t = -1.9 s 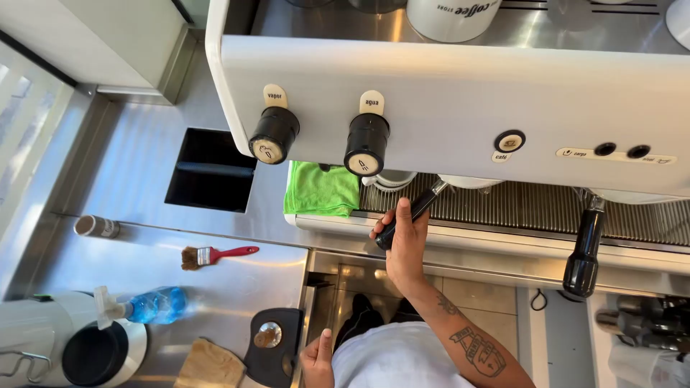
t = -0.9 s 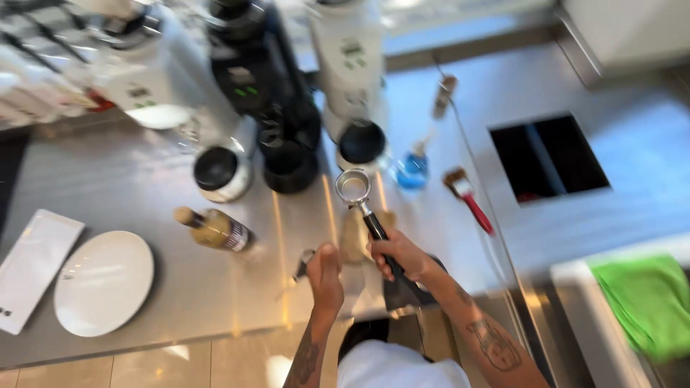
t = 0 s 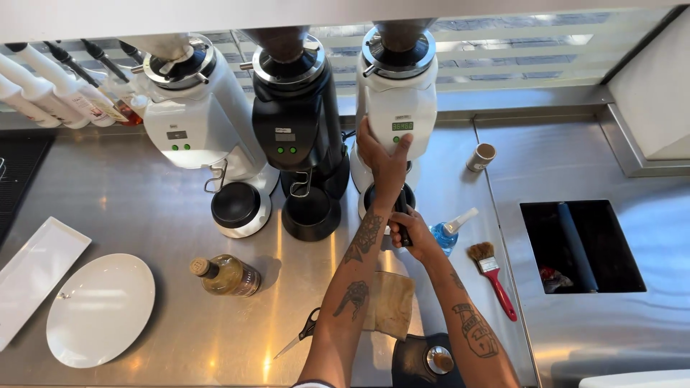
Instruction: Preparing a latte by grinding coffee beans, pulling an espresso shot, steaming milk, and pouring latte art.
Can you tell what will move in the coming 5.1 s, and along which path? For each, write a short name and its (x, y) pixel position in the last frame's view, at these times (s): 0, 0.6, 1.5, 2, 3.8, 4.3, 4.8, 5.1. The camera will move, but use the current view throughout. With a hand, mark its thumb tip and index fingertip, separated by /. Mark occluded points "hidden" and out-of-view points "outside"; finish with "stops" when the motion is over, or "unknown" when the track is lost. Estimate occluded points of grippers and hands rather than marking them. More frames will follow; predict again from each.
left hand: (411, 136)/(365, 119) (408, 202)/(410, 211) (406, 203)/(408, 217) (406, 202)/(408, 217) (400, 199)/(402, 216) (396, 202)/(397, 216) (402, 201)/(404, 216) (399, 205)/(400, 221)
right hand: (389, 216)/(393, 214) (410, 266)/(406, 269) (439, 370)/(451, 366) (439, 369)/(452, 366) outside unknown

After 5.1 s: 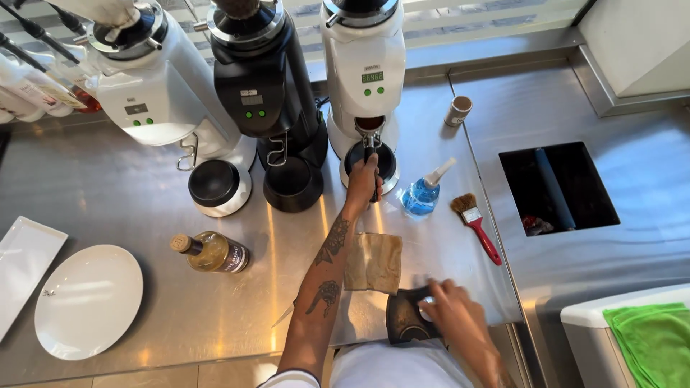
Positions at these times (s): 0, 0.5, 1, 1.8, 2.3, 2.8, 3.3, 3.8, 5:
black-handled portafilter: (370, 151) (371, 149) (360, 212) (386, 232) (426, 250) outside outside outside outside
metal tamper with wooden handle: (427, 309) (431, 308) (416, 195) (409, 202) (435, 300) (427, 308) stops
left hand: (374, 156)/(377, 172) (373, 156)/(376, 173) (361, 225)/(361, 243) (381, 240)/(383, 261) (424, 265)/(418, 285) outside outside outside outside
right hand: (418, 307)/(426, 284) (429, 313)/(436, 308) (406, 193)/(423, 193) (395, 201)/(414, 196) (434, 303)/(445, 294) outside outside outside outside

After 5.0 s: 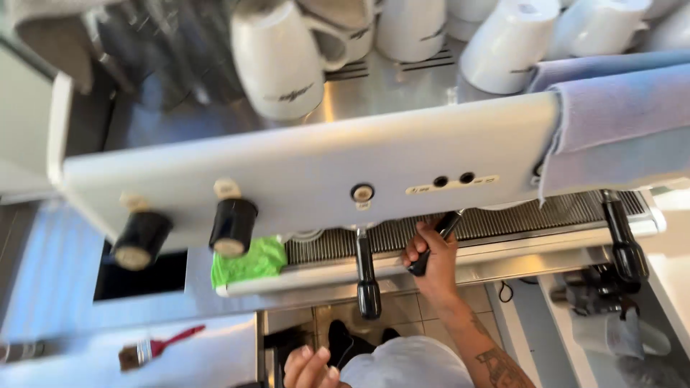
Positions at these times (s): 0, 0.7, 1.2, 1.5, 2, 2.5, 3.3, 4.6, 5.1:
black-handled portafilter: (447, 224) outside outside outside outside outside outside outside outside
left hand: outside/(333, 367) outside outside outside outside outside outside outside outside
right hand: (413, 223)/(424, 231) outside outside outside outside outside outside stops

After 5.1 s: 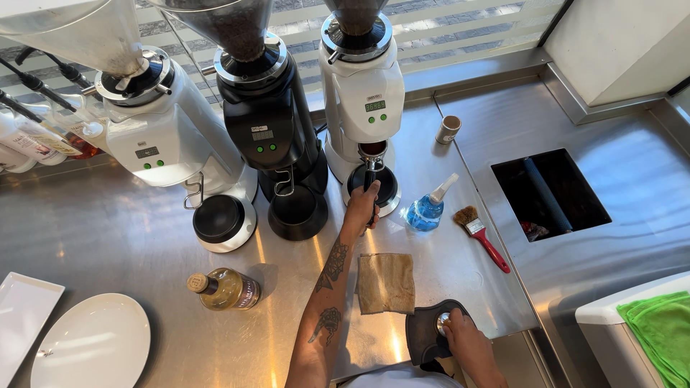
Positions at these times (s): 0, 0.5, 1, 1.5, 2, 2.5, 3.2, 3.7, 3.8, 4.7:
black-handled portafilter: (371, 176) (370, 175) (371, 175) (370, 174) (370, 174) (353, 187) (391, 265) (393, 267) (398, 271) outside
metal tamper with wooden handle: (446, 323) (446, 323) (446, 323) (446, 323) (446, 323) (454, 298) (416, 225) (414, 234) (421, 238) (456, 325)
left hand: (377, 181)/(376, 198) (376, 180)/(375, 197) (377, 180)/(377, 198) (376, 179)/(376, 198) (376, 179)/(377, 198) (362, 198)/(358, 218) (394, 286)/(384, 304) (398, 291)/(389, 312) (403, 292)/(394, 311) outside
right hand: (445, 328)/(455, 328) (445, 329)/(455, 328) (445, 329)/(456, 329) (446, 329)/(456, 329) (446, 329)/(456, 329) (449, 301)/(459, 299) (407, 222)/(422, 217) (404, 239)/(420, 231) (412, 242)/(427, 234) outside

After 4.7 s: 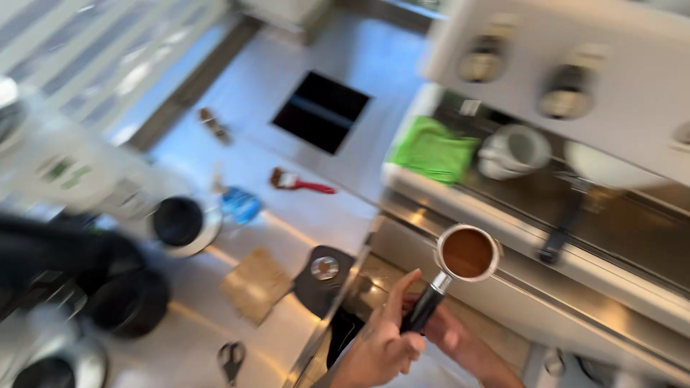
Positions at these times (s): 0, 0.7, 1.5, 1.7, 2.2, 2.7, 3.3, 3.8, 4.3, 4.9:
black-handled portafilter: (434, 293) (667, 262) outside outside outside stops
white coffee cup: (521, 147) (521, 147) (521, 147) (521, 147) (521, 147) (508, 165) (534, 194) (647, 239) (651, 238) (665, 257)
white coffee cup: (499, 162) (499, 162) (499, 162) (499, 162) (499, 162) (506, 161) (516, 160) (511, 162) (499, 164) (531, 177)
left hand: (421, 333)/(416, 272) (622, 350)/(575, 292) outside outside (519, 172)/(505, 171) (483, 154)/(480, 172) (495, 142)/(491, 161) (507, 156)/(501, 168) (507, 171)/(494, 170) (523, 174)/(517, 189)
right hand: (444, 327)/(401, 307) (657, 254)/(655, 263) outside outside (533, 240)/(526, 224) (483, 167)/(528, 152) (509, 208)/(552, 193) (608, 241)/(674, 240) (629, 245)/outside (648, 270)/outside

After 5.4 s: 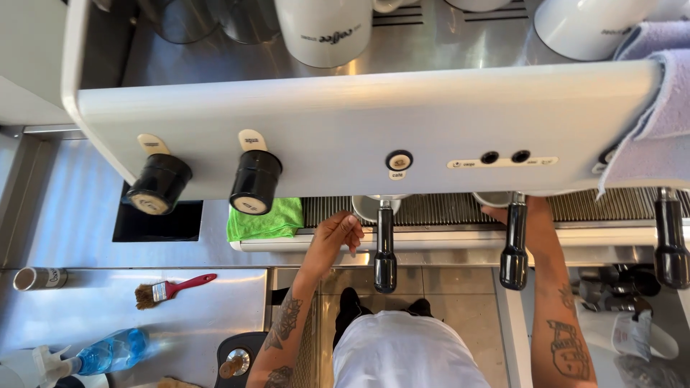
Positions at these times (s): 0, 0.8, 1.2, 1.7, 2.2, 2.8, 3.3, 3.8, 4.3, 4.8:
small steel milk pitcher: hidden hidden hidden hidden hidden hidden hidden (548, 318) (551, 364) (688, 343)
white jug holding a milk bag: hidden hidden hidden hidden hidden hidden hidden (610, 365) outside outside
left hand: (352, 219)/(359, 231) (410, 201)/(397, 168) (431, 214)/(407, 154) (411, 339)/(383, 322) outside (598, 334)/(598, 311) (589, 304)/(587, 286) (546, 328)/(550, 303) (556, 387)/(546, 334) outside
right hand: (483, 209)/(511, 167) (583, 227)/(565, 206) (624, 207)/(625, 152) (538, 236)/(574, 205) (528, 356)/(515, 373) (607, 362)/(621, 370) (600, 338)/(615, 342) (598, 363)/(613, 366) outside outside

